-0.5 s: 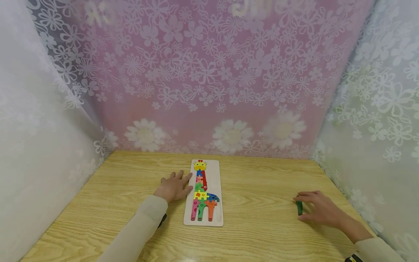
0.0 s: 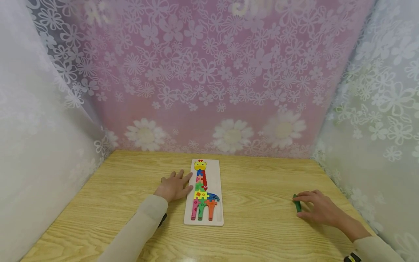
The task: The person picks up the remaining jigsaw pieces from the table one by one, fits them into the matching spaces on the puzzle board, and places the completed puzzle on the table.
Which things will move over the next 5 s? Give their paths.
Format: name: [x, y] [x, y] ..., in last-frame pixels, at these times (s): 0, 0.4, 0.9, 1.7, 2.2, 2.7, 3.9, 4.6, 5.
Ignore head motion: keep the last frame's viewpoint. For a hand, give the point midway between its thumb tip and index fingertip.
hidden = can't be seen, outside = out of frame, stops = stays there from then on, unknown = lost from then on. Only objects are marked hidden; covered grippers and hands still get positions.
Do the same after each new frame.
dark green leg-shaped puzzle piece: [298, 205] [291, 202] [276, 199] [256, 198] [242, 200] [230, 203] [220, 210] stops
right hand: [298, 208] [292, 205] [278, 201] [258, 200] [244, 203] [232, 207] [220, 213] stops

